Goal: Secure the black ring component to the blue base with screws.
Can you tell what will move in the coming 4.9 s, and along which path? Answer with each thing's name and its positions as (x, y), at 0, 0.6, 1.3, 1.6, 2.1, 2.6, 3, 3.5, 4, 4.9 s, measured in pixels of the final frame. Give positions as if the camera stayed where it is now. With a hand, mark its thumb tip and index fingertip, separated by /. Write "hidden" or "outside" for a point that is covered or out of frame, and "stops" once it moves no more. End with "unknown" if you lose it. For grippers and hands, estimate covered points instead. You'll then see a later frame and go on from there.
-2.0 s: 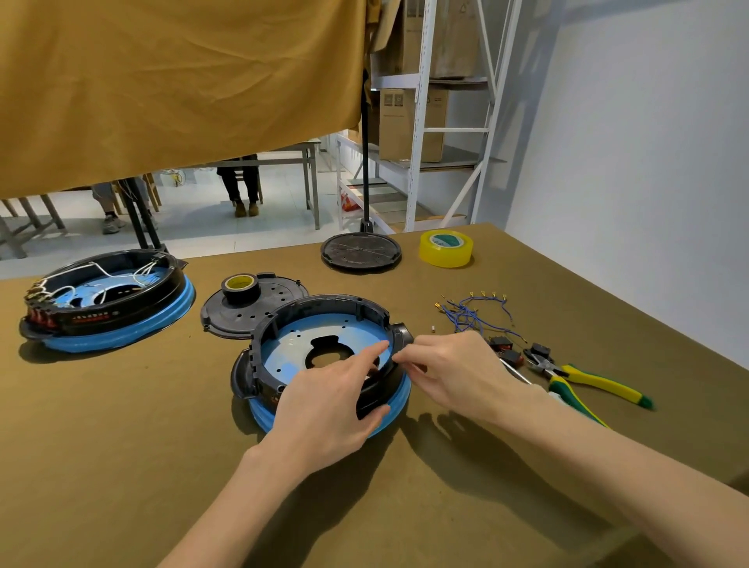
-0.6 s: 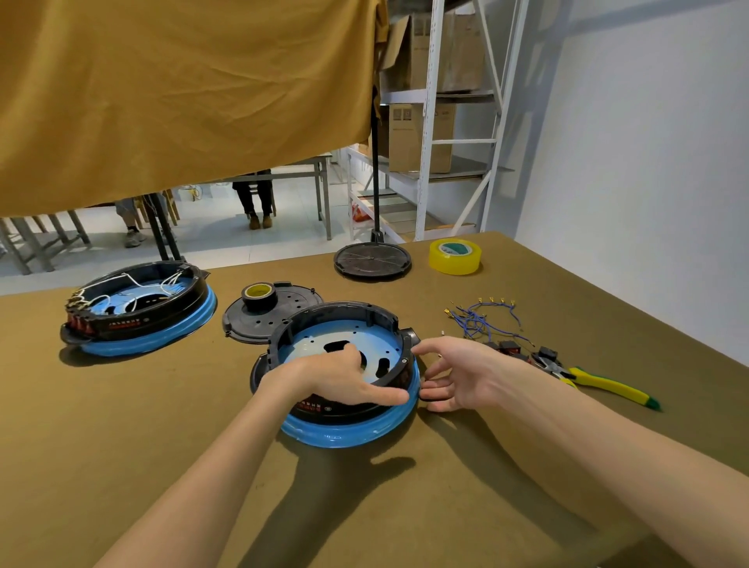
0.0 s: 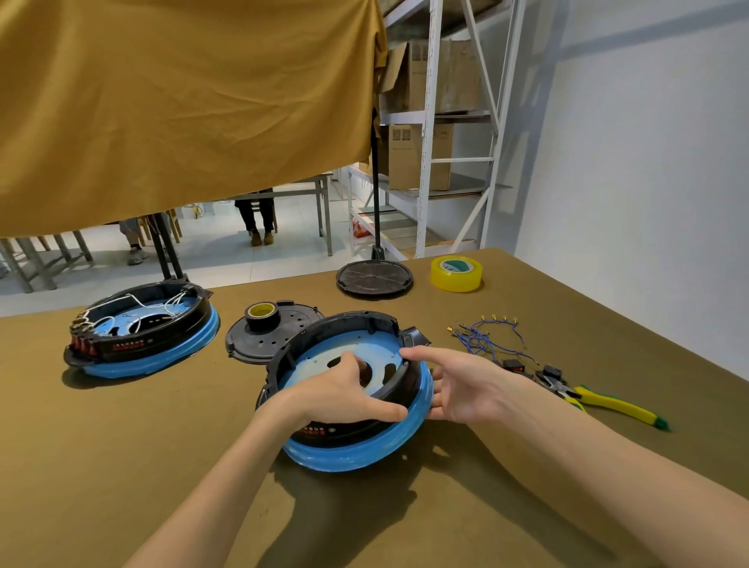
blue round base with black ring: (346, 390) (345, 386) (369, 344) (385, 385) (369, 394) (382, 409) (381, 414) (379, 399) (359, 385) (380, 419)
small silver screw: hidden hidden hidden hidden hidden hidden hidden hidden (453, 367) (309, 371)
left hand: (405, 409)/(362, 362) (423, 425)/(403, 341) (352, 295)/(337, 276) (325, 337)/(329, 353) (304, 364)/(305, 364) (305, 379)/(317, 393) (302, 383)/(309, 407) (313, 379)/(313, 396) (296, 372)/(296, 383) (308, 381)/(320, 386)
right hand: (395, 359)/(408, 374) (389, 354)/(403, 368) (376, 267)/(361, 263) (375, 326)/(349, 302) (311, 397)/(320, 339) (323, 427)/(319, 375) (324, 437)/(314, 384) (329, 422)/(318, 377) (461, 371)/(462, 374) (317, 359)/(311, 364)

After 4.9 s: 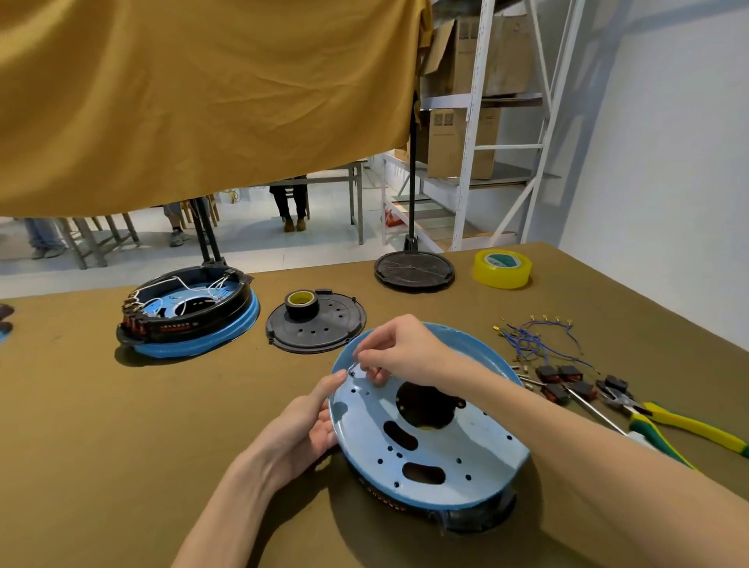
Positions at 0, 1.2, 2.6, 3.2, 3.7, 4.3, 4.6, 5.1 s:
blue round base with black ring: (426, 422) (431, 424) (437, 431) stops
small silver screw: (352, 367) (350, 372) (349, 384) (353, 389) (353, 386) (352, 388) (353, 388) (358, 383)
left hand: (352, 377)/(361, 382) (349, 371)/(362, 383) (350, 379)/(364, 394) (350, 381)/(365, 401) stops
right hand: (361, 354)/(354, 359) (351, 364)/(354, 370) (351, 373)/(358, 385) (353, 383)/(352, 384) (351, 374)/(350, 381) (353, 381)/(357, 387) stops

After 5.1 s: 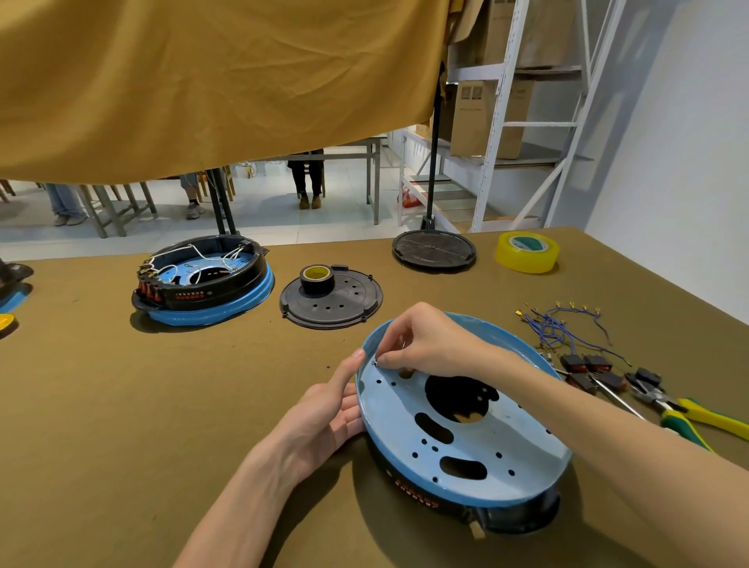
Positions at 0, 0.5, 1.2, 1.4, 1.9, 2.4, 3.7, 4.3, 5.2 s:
blue round base with black ring: (462, 418) (462, 354) (495, 317) (507, 318) (489, 306) (472, 379) (458, 399) (453, 398) (449, 393)
grey and white screwdriver: (626, 405) (626, 405) (626, 405) (626, 405) (626, 405) (626, 405) (626, 405) (626, 405) (676, 407)
small silver screw: (377, 361) hidden hidden hidden hidden hidden (427, 363) stops
left hand: (372, 352)/(385, 379) (408, 301)/(399, 297) (559, 364)/(481, 285) (572, 364)/(470, 264) (526, 315)/(467, 263) (395, 306)/(394, 339) (375, 352)/(380, 365) (367, 348)/(379, 363) (369, 347)/(381, 380)
right hand: (376, 360)/(378, 363) (406, 299)/(401, 291) (540, 342)/(506, 331) (582, 323)/(530, 321) (547, 274)/(494, 290) (419, 333)/(392, 310) (437, 365)/(442, 323) (433, 361)/(439, 322) (564, 337)/(565, 336)

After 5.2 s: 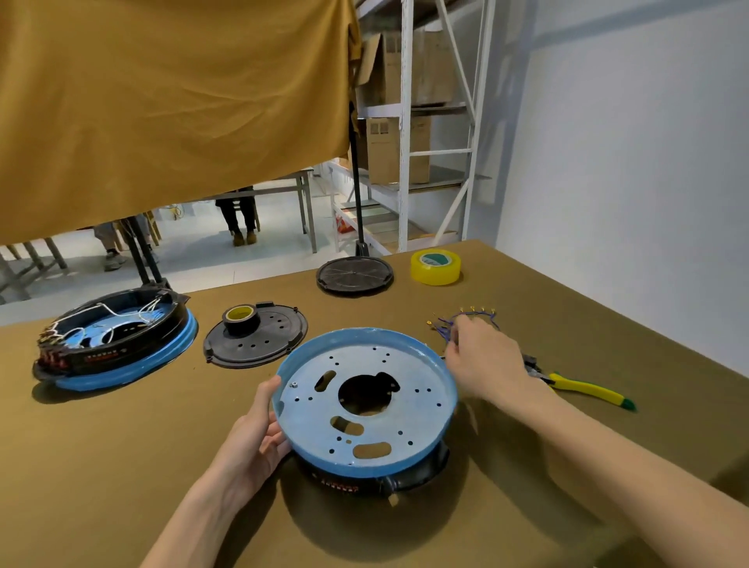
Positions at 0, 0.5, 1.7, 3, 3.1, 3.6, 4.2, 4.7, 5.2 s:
blue round base with black ring: (365, 405) (375, 400) (382, 435) (410, 447) (411, 443) (422, 393) (426, 397) stops
grey and white screwdriver: (510, 386) (517, 380) (264, 293) (218, 314) (227, 311) (298, 312) (279, 316) (303, 313) (290, 309)
left hand: (285, 377)/(304, 405) (294, 370)/(314, 405) (301, 378)/(324, 404) (325, 373)/(335, 416) (328, 368)/(336, 411) (344, 366)/(346, 409) (345, 364)/(350, 408) (342, 367)/(350, 408) (340, 369)/(348, 407)
right hand: (453, 338)/(455, 337) (525, 387)/(514, 369) (327, 266)/(341, 249) (311, 289)/(311, 260) (317, 284)/(313, 259) (342, 276)/(345, 260) (320, 282)/(347, 277) (322, 274)/(359, 279) (332, 293)/(340, 284)

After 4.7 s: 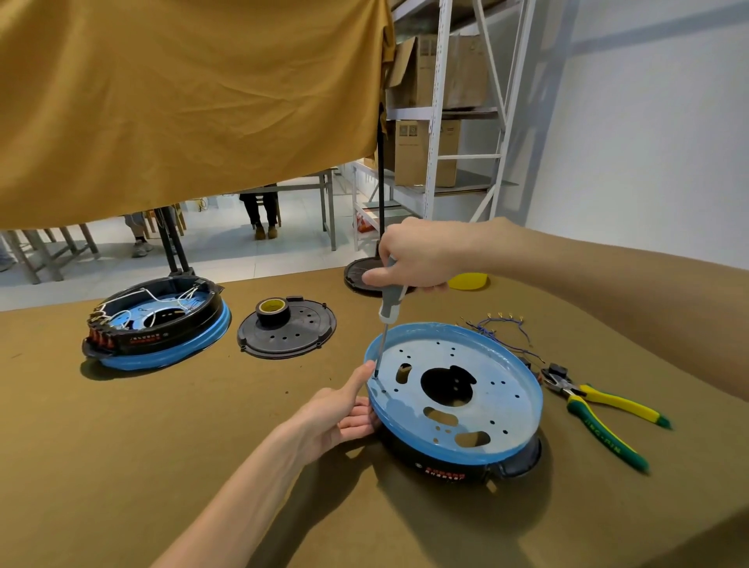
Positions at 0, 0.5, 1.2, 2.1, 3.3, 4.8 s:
blue round base with black ring: (453, 397) (453, 402) (454, 403) (455, 411) (449, 390) (461, 414)
right hand: (364, 273)/(398, 280) (373, 293)/(381, 284) (359, 277)/(401, 282) (359, 284)/(401, 284) (358, 280)/(384, 285) (385, 296)/(387, 285)

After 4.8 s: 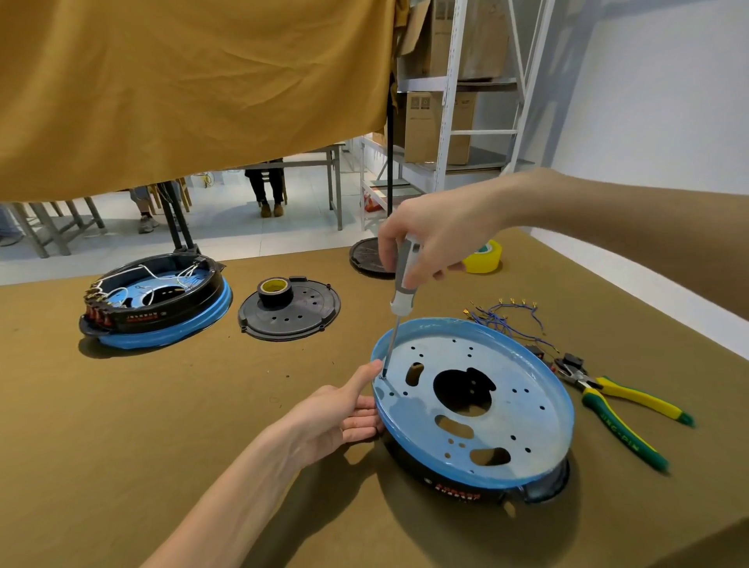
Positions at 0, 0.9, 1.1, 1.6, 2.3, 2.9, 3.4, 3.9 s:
blue round base with black ring: (470, 406) (474, 423) (474, 423) (475, 425) (472, 420) (470, 447) stops
right hand: (392, 279)/(395, 267) (404, 294)/(390, 296) (365, 277)/(400, 275) (380, 292)/(407, 280) (396, 299)/(407, 283) (391, 300)/(399, 287) (406, 307)/(388, 294) (386, 298)/(406, 284)

